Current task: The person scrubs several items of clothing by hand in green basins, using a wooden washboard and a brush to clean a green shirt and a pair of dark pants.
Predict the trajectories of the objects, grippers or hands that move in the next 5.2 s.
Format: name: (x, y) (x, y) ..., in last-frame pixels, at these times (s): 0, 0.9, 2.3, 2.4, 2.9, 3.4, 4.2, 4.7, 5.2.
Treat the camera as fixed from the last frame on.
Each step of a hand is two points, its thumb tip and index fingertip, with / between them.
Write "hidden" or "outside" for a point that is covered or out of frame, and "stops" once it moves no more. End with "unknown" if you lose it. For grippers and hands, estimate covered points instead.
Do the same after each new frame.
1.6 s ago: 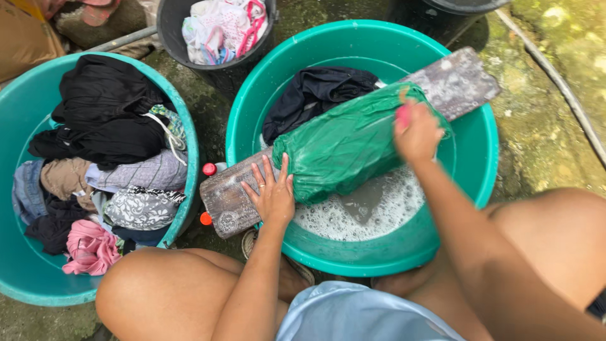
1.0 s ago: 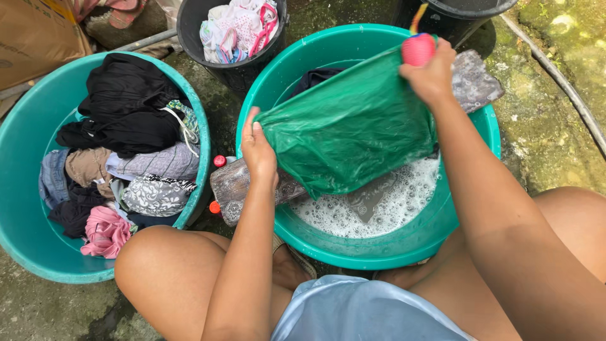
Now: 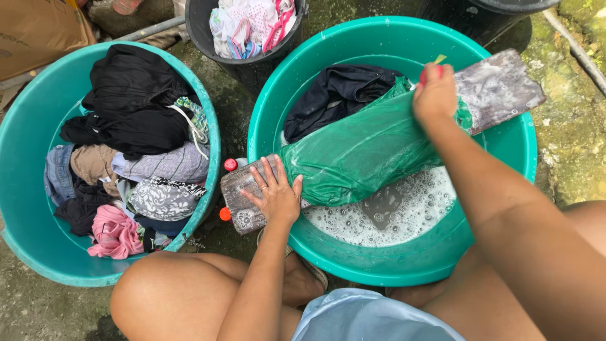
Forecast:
green shirt: (365, 150) (366, 141) (356, 135) (355, 135) (355, 131) (378, 119) (380, 140) (373, 134) (373, 136)
pink, yellow and blue scrub brush: (431, 80) (459, 128) (415, 104) (412, 104) (372, 114) (337, 121) (490, 122) (309, 187) (280, 169)
left hand: (300, 176)/(275, 155) (306, 163)/(303, 158) (295, 168)/(291, 168) (296, 170)/(291, 169) (292, 168)/(290, 165) (292, 168)/(289, 166) (307, 179)/(304, 176) (299, 183)/(277, 158) (293, 189)/(269, 163)
right hand: (412, 86)/(412, 76) (443, 125)/(449, 125) (388, 121)/(380, 105) (383, 116)/(383, 104) (359, 125)/(358, 113) (332, 133)/(330, 126) (482, 127)/(473, 113) (324, 187)/(315, 167) (292, 167)/(288, 156)

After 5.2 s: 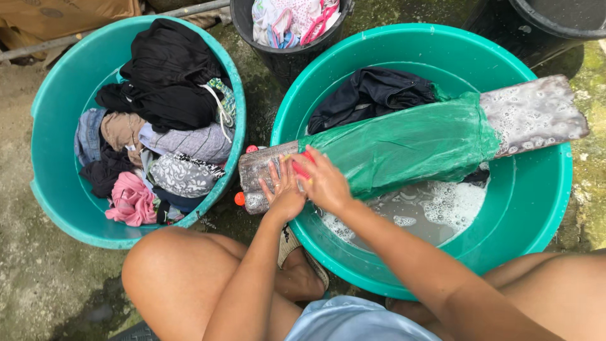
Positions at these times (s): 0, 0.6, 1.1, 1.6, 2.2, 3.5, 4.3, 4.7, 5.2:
green shirt: (402, 144) (379, 156) (406, 146) (411, 152) (392, 158) (389, 163) (387, 204) (364, 214) (364, 213)
pink, yellow and blue scrub brush: (305, 166) (458, 141) (365, 154) (365, 124) (455, 135) (471, 122) hidden hidden hidden
left hand: (314, 188)/(294, 159) (316, 150)/(311, 155) (320, 179)/(305, 147) (325, 186)/(302, 156) (332, 171)/(330, 151) (306, 170)/(308, 171) (377, 220)/(365, 219) (339, 190)/(322, 183) (339, 197)/(332, 195)
right hand: (317, 165)/(314, 154) (452, 134)/(451, 127) (357, 165)/(364, 137) (355, 132)/(356, 122) (443, 135)/(455, 114) (461, 123)/(463, 109) (424, 217)/(429, 219) (375, 202)/(400, 206) (392, 201)/(399, 209)

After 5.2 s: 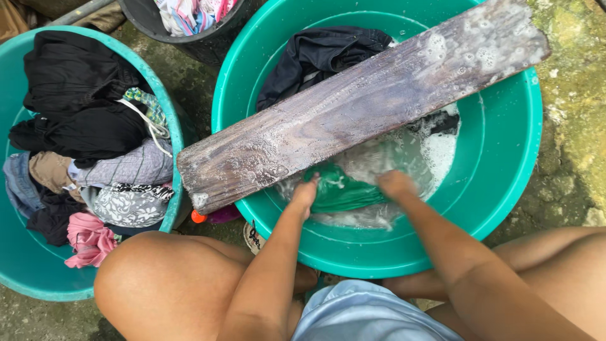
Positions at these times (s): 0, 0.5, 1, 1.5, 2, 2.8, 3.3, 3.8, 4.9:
green shirt: (346, 191) (303, 183) (344, 184) (370, 184) (394, 237) (361, 206) (373, 212) (376, 248) (383, 226)
left hand: (316, 181)/(310, 179) (309, 177)/(311, 177) (334, 183)/(333, 184) (349, 158)/(364, 162) (379, 188)/(388, 186) (362, 179)/(370, 187) (304, 170)/(317, 169) (357, 176)/(374, 184) (358, 170)/(370, 177)
right hand: (371, 173)/(380, 179) (293, 207)/(299, 209) (343, 209)/(341, 198) (395, 184)/(396, 179) (391, 213)/(380, 176) (377, 186)/(378, 182) (422, 200)/(427, 166) (348, 184)/(353, 191) (363, 204)/(363, 204)

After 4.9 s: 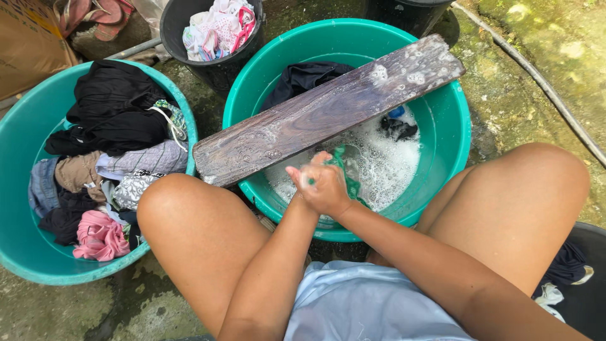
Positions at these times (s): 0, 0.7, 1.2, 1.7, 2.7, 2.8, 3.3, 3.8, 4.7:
green shirt: (343, 180) (325, 152) (352, 177) (334, 137) (338, 179) (325, 180) (331, 201) (327, 139) (340, 158)
left hand: (324, 146)/(333, 153) (285, 122)/(304, 122) (329, 145)/(335, 150) (300, 116)/(337, 119) (318, 135)/(329, 143) (294, 124)/(311, 132) (325, 148)/(337, 152) (336, 144)/(320, 142) (319, 137)/(334, 139)
right hand: (323, 144)/(325, 154) (330, 161)/(335, 137) (305, 172)/(311, 174) (373, 100)/(359, 106) (334, 125)/(329, 126) (323, 172)/(332, 172) (302, 153)/(311, 158) (382, 70)/(380, 67) (326, 134)/(329, 145)

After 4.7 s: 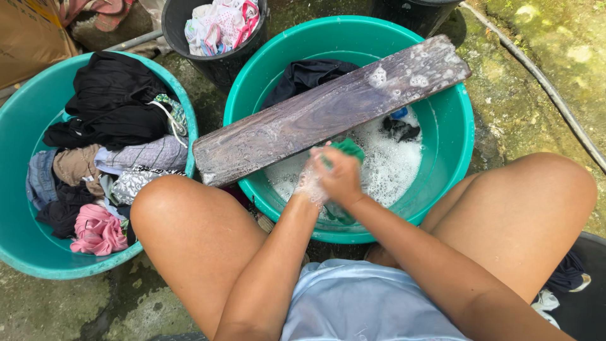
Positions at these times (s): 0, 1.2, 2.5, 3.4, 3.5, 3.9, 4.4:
green shirt: (343, 166) (356, 159) (332, 138) (330, 129) (328, 130) (324, 134) (322, 142)
pink, yellow and blue scrub brush: (399, 113) (399, 113) hidden hidden (400, 149) (319, 204) (336, 86)
left hand: (322, 144)/(337, 146) (325, 147)/(337, 149) (254, 143)/(219, 139) (257, 141)/(238, 126) (256, 139)/(237, 124) (255, 133)/(238, 126) (256, 172)/(241, 155)
right hand: (329, 141)/(332, 151) (310, 169)/(315, 173) (425, 88)/(421, 86) (408, 149)/(407, 141) (409, 163)/(406, 157) (326, 235)/(311, 234) (337, 97)/(338, 98)

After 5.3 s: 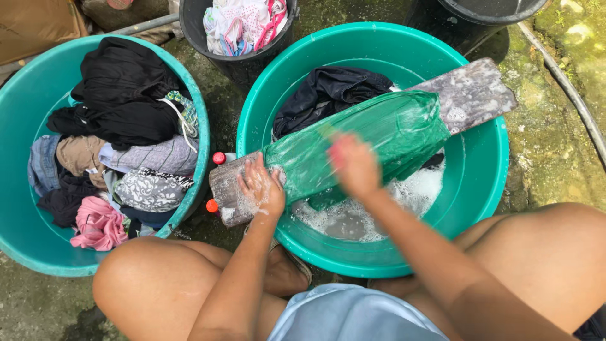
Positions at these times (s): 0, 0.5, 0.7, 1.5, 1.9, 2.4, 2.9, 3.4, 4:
green shirt: (365, 147) (361, 146) (354, 131) (370, 138) (352, 130) (371, 141) (364, 138) (353, 139) (368, 134)
pink, yellow and blue scrub brush: (341, 156) (455, 102) (430, 65) (332, 170) (430, 141) (292, 175) (288, 177) (433, 148) (310, 151)
left hand: (276, 171)/(255, 153) (243, 151)/(250, 156) (229, 142)/(240, 142) (289, 171)/(293, 174) (245, 114)/(262, 110) (268, 162)/(273, 173) (267, 165)/(270, 177) (308, 186)/(311, 177) (287, 165)/(286, 170)
right hand: (337, 160)/(337, 143) (446, 96)/(455, 86) (409, 59)/(435, 47) (327, 178)/(323, 166) (420, 134)/(442, 120) (291, 189)/(290, 163) (289, 183)/(283, 167) (426, 144)/(439, 136) (303, 167)/(310, 133)

